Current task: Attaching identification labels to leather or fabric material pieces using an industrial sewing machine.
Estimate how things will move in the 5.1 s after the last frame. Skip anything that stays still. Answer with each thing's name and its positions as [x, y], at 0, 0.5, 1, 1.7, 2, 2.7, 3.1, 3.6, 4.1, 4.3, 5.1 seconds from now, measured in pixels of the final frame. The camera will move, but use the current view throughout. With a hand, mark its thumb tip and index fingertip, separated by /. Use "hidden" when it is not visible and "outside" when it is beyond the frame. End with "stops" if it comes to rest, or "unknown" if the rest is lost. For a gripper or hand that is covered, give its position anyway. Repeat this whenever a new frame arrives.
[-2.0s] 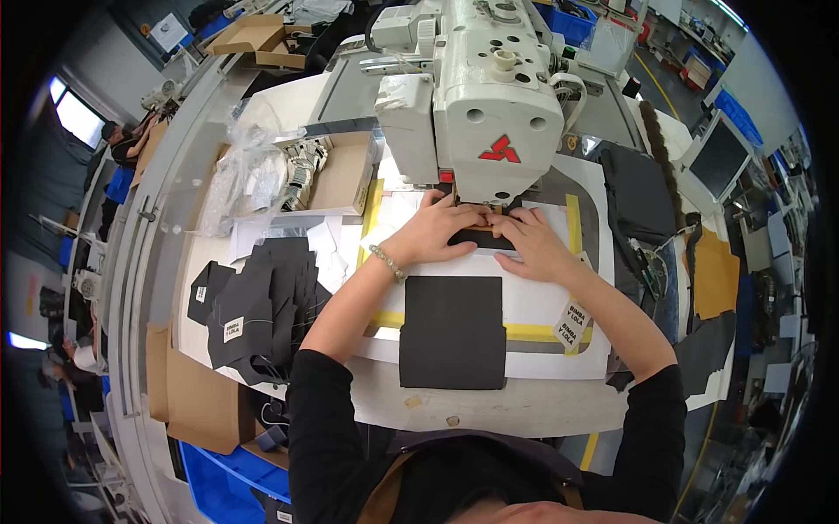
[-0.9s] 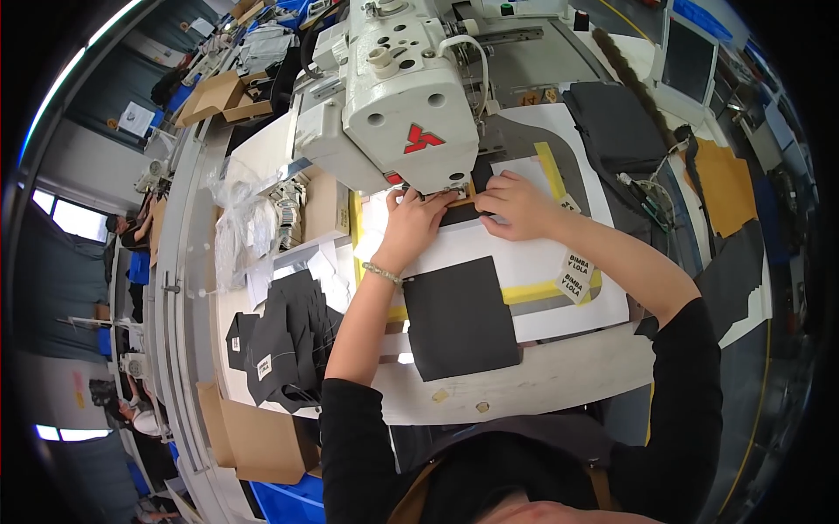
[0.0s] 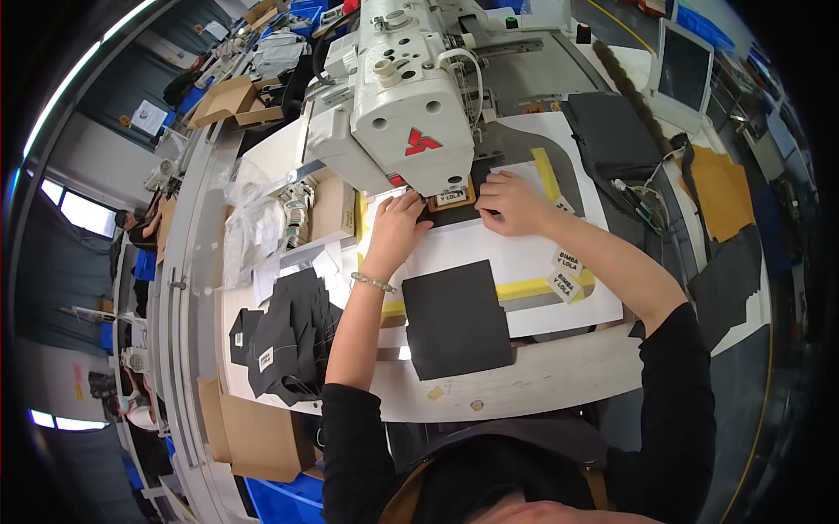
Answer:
black fabric piece with sewn label: [456, 204] [475, 204] [476, 196] [501, 218] [504, 266] [464, 320] [465, 325] [471, 324] [472, 326] [471, 329] [409, 275]
thread snips on a cord: [634, 202] [634, 202] [634, 202] [634, 202] [634, 202] [648, 198] [584, 189] [508, 239] [491, 248] [491, 248] [630, 195]
left hand: [427, 220]/[430, 199] [441, 235]/[449, 229] [450, 220]/[447, 216] [456, 250]/[457, 243] [482, 321]/[487, 315] [482, 374]/[492, 359] [489, 373]/[494, 361] [492, 376]/[503, 362] [491, 379]/[502, 364] [488, 375]/[498, 362] [359, 291]/[360, 279]
right hand: [487, 214]/[490, 212] [507, 229]/[509, 216] [511, 217]/[507, 205] [552, 247]/[540, 237] [569, 293]/[559, 285] [644, 201]/[651, 200] [593, 192]/[590, 175] [520, 238]/[518, 222] [510, 245]/[491, 238] [508, 248]/[493, 241] [629, 199]/[631, 183]

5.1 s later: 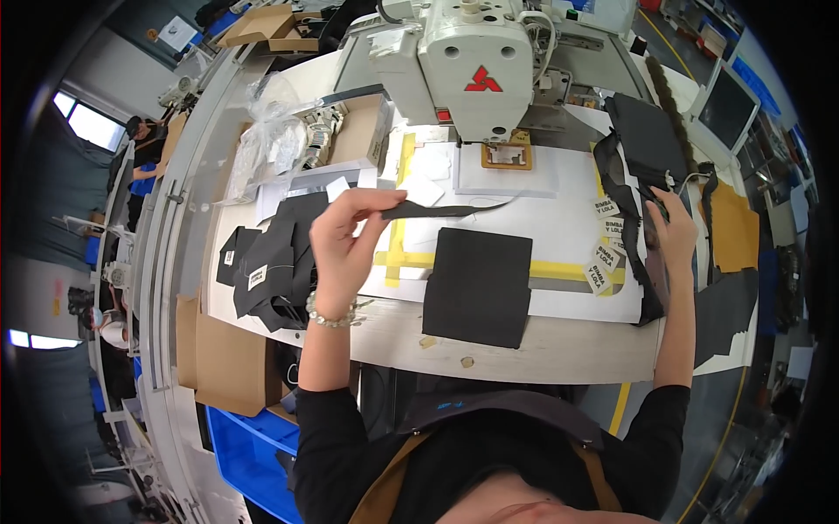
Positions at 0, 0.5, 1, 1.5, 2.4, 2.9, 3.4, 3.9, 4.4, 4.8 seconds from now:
black fabric piece with sewn label: [439, 208] [272, 269] stops
thread snips on a cord: [654, 199] [655, 206] [656, 209] [664, 214] [670, 221] stops
white backing patch: hidden hidden hidden [422, 192] [468, 233] [515, 288] [506, 283] [503, 282] [514, 267] [510, 264]
white backing patch: [422, 193] [422, 193] [422, 193] [422, 193] [469, 233] [517, 288] [508, 283] [500, 287] [443, 246] [400, 201]
left hand: [382, 215]/[386, 203] [237, 286]/[223, 270] [235, 277]/[213, 265] [391, 227]/[390, 210] [458, 236]/[465, 208] [508, 291]/[523, 263] [510, 295]/[522, 264] [489, 290]/[505, 277] [428, 241]/[434, 233] [464, 233]/[460, 197]
right hand: [652, 203]/[656, 190] [655, 206]/[659, 194] [654, 209]/[659, 196] [659, 210]/[665, 202] [627, 236]/[625, 225] [533, 286]/[533, 292] [524, 292]/[528, 290] [519, 291]/[518, 285] [531, 267]/[529, 275] [528, 264]/[528, 271]

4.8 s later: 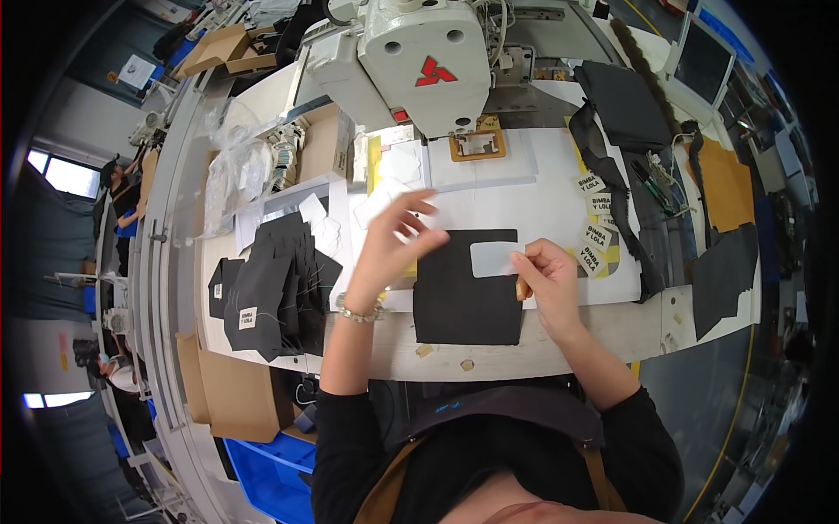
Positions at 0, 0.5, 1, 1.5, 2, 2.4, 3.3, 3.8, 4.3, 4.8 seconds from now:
white backing patch: [494, 259] [494, 189] [488, 171] [480, 173] [478, 161] [478, 158] [480, 148] stops
stack of black fabric pieces: [467, 288] [467, 288] [467, 288] [467, 288] [467, 288] [467, 288] [467, 288] [467, 288] [467, 288] [461, 308]
left hand: [441, 235]/[431, 198] [472, 197]/[478, 193] [479, 206]/[485, 189] [459, 190]/[444, 168] [499, 222]/[489, 179] [499, 222]/[485, 177] [497, 199]/[485, 158] [496, 198]/[485, 156] [489, 254]/[494, 232] [470, 275]/[478, 251]
right hand: [513, 257]/[515, 264] [516, 186]/[512, 180] [518, 182]/[511, 172] [507, 198]/[498, 174] [501, 202]/[491, 169] [501, 203]/[489, 169] [500, 203]/[493, 177] [503, 202]/[491, 177] [512, 183]/[504, 172] [513, 186]/[505, 176]

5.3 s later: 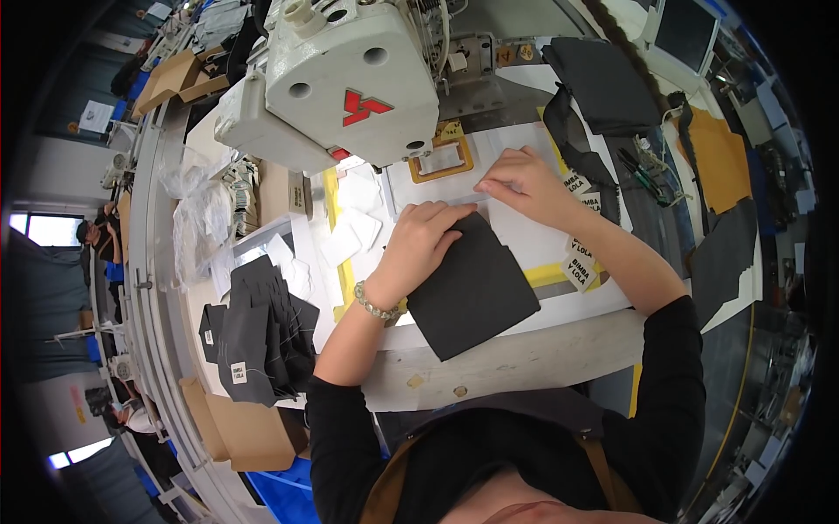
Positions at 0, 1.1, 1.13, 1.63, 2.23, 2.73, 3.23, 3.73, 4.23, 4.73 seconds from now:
black fabric piece: [471, 284] [476, 283] [476, 283] [475, 283] [477, 284] [478, 286] [471, 262] [543, 162] [540, 154] [514, 156]
left hand: [458, 237]/[473, 210] [452, 231]/[466, 219] [452, 230]/[466, 220] [453, 228]/[460, 222] [450, 225]/[453, 217] [448, 220]/[450, 213] [454, 193]/[449, 184] [534, 228]/[545, 179] [487, 203]/[496, 190] [468, 207]/[473, 200]
right hand: [487, 197]/[484, 191] [511, 239]/[522, 225] [511, 238]/[522, 224] [513, 228]/[521, 220] [502, 227]/[491, 197] [495, 259]/[478, 220] [523, 274]/[495, 245] [567, 190]/[578, 137] [574, 178]/[581, 128] [556, 187]/[553, 122]

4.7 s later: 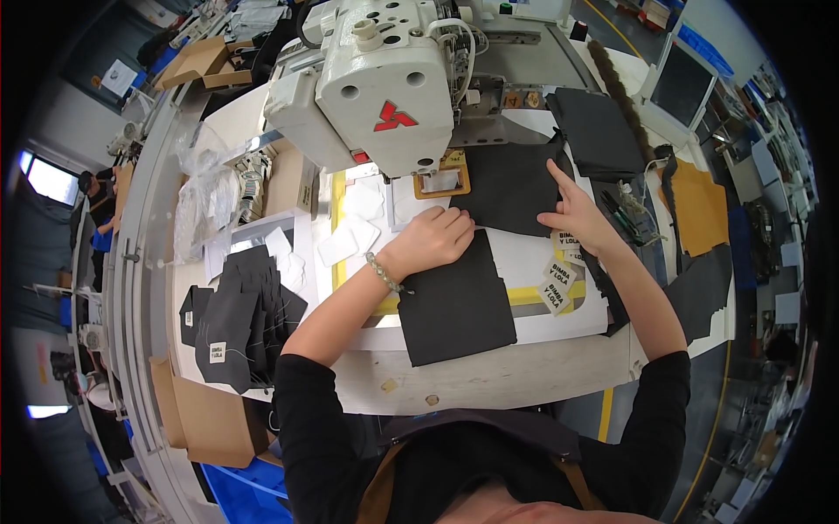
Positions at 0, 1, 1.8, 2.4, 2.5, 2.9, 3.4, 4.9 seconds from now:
black fabric piece: [509, 189] [439, 190] [437, 189] [439, 187] [438, 187] [440, 188] [439, 189] [445, 192]
left hand: [461, 230]/[467, 223] [412, 236]/[421, 220] [407, 232]/[399, 220] [410, 235]/[399, 231] [410, 235]/[398, 230] [414, 238]/[399, 226] [418, 239]/[400, 225] [413, 209]/[405, 176]
right hand: [543, 221]/[548, 164] [493, 220]/[480, 203] [496, 224]/[483, 207] [498, 223]/[493, 206] [499, 223]/[495, 207] [498, 226]/[497, 214] [494, 229]/[500, 223] [560, 312]/[562, 284]

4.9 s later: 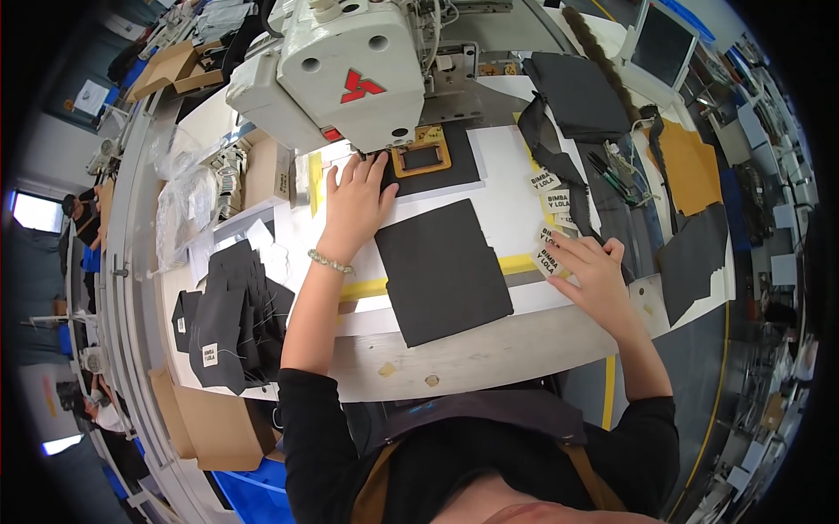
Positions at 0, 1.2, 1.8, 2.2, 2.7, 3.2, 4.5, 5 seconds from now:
Bimba y Lola label: [544, 179] [543, 172] [551, 168] [455, 222] [429, 168] [415, 159] stops
left hand: [392, 188]/[381, 154] [390, 216]/[386, 219] [392, 230]/[389, 231] [445, 242]/[440, 216] [414, 175]/[417, 171] [407, 190]/[413, 179] [444, 213]/[416, 164] [429, 203]/[392, 153]
right hand: [554, 279]/[554, 249] [552, 183]/[550, 169] [555, 162]/[555, 157] [476, 217]/[479, 214] [443, 175]/[437, 168] [438, 170]/[426, 162] [443, 184]/[434, 170] [441, 184]/[420, 167]

